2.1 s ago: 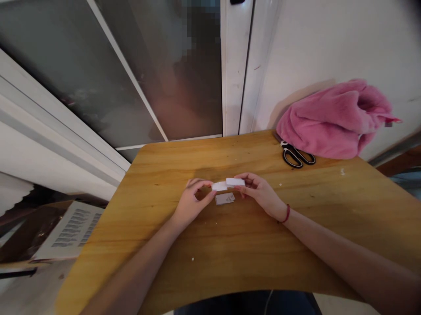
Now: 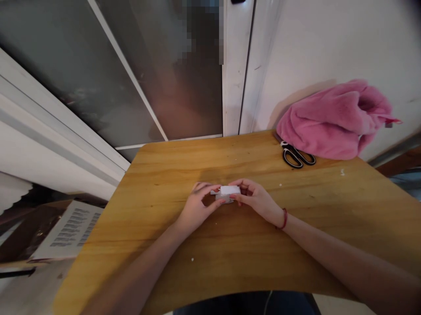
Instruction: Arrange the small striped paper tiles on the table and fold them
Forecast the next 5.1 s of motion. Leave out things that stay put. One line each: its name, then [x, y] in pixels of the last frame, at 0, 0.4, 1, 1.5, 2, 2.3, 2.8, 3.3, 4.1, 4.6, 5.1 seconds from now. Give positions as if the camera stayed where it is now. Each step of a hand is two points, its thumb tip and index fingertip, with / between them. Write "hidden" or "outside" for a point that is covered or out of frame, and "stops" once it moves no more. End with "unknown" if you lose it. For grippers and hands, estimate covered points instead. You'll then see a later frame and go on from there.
small striped paper tiles: [228, 192] [228, 193] [228, 193] [228, 193] [227, 186] [227, 193] [224, 196] [224, 198] [224, 200] stops
left hand: [223, 199]/[222, 188] [223, 198]/[224, 189] [223, 200]/[223, 190] [222, 198]/[223, 190] [210, 189]/[212, 183] [216, 200]/[217, 192] [209, 193]/[215, 188] [213, 194]/[218, 189] [205, 185]/[207, 186] [220, 206]/[224, 202] [225, 206]/[224, 195]
right hand: [231, 197]/[230, 188] [229, 200]/[227, 191] [230, 198]/[228, 189] [230, 199]/[228, 190] [237, 187]/[236, 180] [238, 185]/[238, 179] [228, 201]/[225, 191] [227, 201]/[224, 192] [227, 203]/[224, 195] [244, 182]/[238, 183] [241, 183]/[236, 184]

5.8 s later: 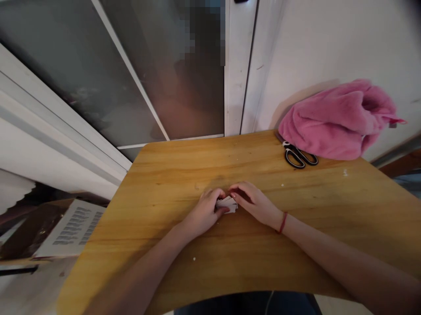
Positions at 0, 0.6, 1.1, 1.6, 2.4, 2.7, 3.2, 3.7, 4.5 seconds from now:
left hand: [226, 208]/[226, 202] [226, 201]/[227, 196] [224, 203]/[227, 196] [223, 203]/[227, 197] [226, 202]/[229, 200] [226, 203]/[228, 198] [224, 200]/[226, 200] [205, 180]/[205, 177] [208, 181]/[210, 179]
right hand: [233, 195]/[229, 192] [234, 200]/[226, 191] [232, 202]/[225, 193] [234, 196]/[230, 196] [231, 196]/[227, 193] [231, 194]/[227, 194] [229, 205]/[224, 196] [231, 204]/[219, 193] [224, 231]/[212, 202]

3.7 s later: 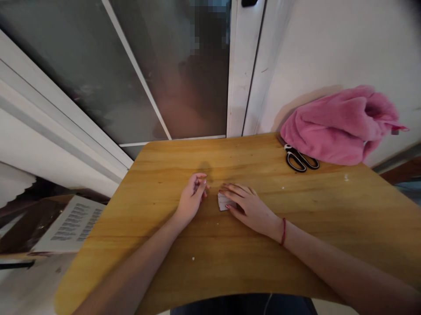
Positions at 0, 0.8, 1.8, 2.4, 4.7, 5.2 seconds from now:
small striped paper tiles: [224, 201] [227, 197] [227, 204] [230, 214] [234, 209] [234, 205]
left hand: [206, 180]/[206, 177] [209, 181]/[211, 179] [212, 185]/[214, 183] [205, 180]/[206, 178] unknown
right hand: [231, 205]/[220, 193] [224, 232]/[213, 202] [244, 298]/[220, 253] [223, 200]/[210, 189] [245, 171]/[238, 161] [247, 155]/[243, 147]

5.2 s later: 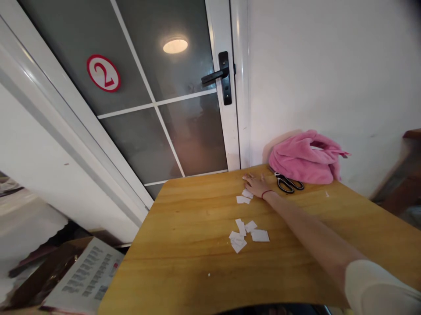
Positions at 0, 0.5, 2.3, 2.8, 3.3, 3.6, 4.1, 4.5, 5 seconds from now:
small striped paper tiles: [242, 231] [245, 227] [244, 228] [247, 228] [246, 231] [249, 229] [244, 228] [247, 223] [262, 217]
right hand: [246, 184]/[242, 177] [251, 218]/[245, 199] [245, 241]/[236, 213] [274, 251]/[261, 251] [271, 252]/[255, 245] [270, 250]/[257, 246] [270, 215]/[261, 202] [257, 207]/[251, 192] [269, 195]/[262, 191]

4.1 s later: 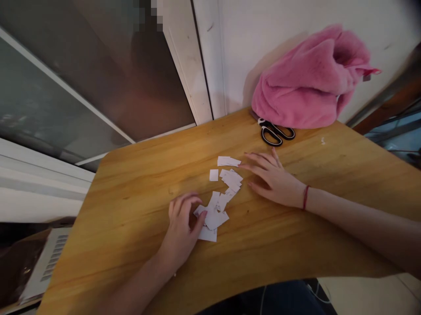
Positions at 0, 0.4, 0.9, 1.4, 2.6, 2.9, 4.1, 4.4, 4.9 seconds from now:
small striped paper tiles: [217, 206] [222, 197] [242, 187] [209, 191] [216, 195] [217, 196] [214, 197] [215, 198] [212, 195]
left hand: [203, 212]/[202, 202] [234, 226]/[214, 186] [241, 191]/[244, 173] [192, 188]/[189, 169] [210, 211]/[216, 200] [210, 210]/[214, 200] [210, 208]/[207, 203] [205, 198]/[206, 195] [200, 193]/[204, 191]
right hand: [250, 182]/[240, 167] [234, 174]/[226, 154] [251, 156]/[241, 151] [202, 206]/[201, 175] [220, 190]/[208, 176] [221, 187]/[210, 176] [221, 191]/[213, 191] [211, 213]/[207, 195] [212, 201]/[207, 192]

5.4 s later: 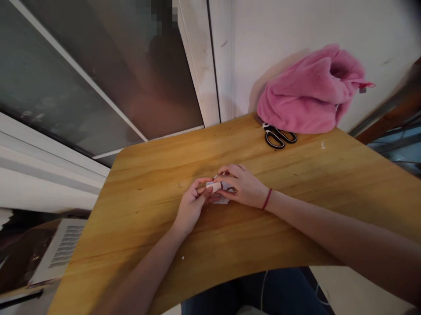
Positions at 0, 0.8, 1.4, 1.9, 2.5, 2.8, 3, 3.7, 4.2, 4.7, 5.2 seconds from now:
small striped paper tiles: [218, 189] [220, 189] [221, 190] [222, 191] [221, 194] [221, 194] [220, 189] [215, 184] [214, 185] [210, 180] [209, 183]
left hand: [213, 188]/[211, 181] [208, 186]/[204, 179] [219, 199]/[214, 187] [218, 200]/[216, 188] [216, 201]/[220, 191] [218, 200]/[220, 190] [220, 196]/[216, 186] [212, 184]/[207, 175] [213, 186]/[213, 179] [204, 182]/[203, 178] [205, 181]/[202, 172]
right hand: [220, 191]/[215, 183] [227, 181]/[224, 175] [224, 198]/[221, 184] [224, 197]/[222, 188] [224, 199]/[219, 189] [225, 198]/[218, 190] [223, 193]/[218, 187] [215, 181]/[215, 179] [216, 180]/[219, 179] [225, 167]/[229, 170] [217, 178]/[216, 180]

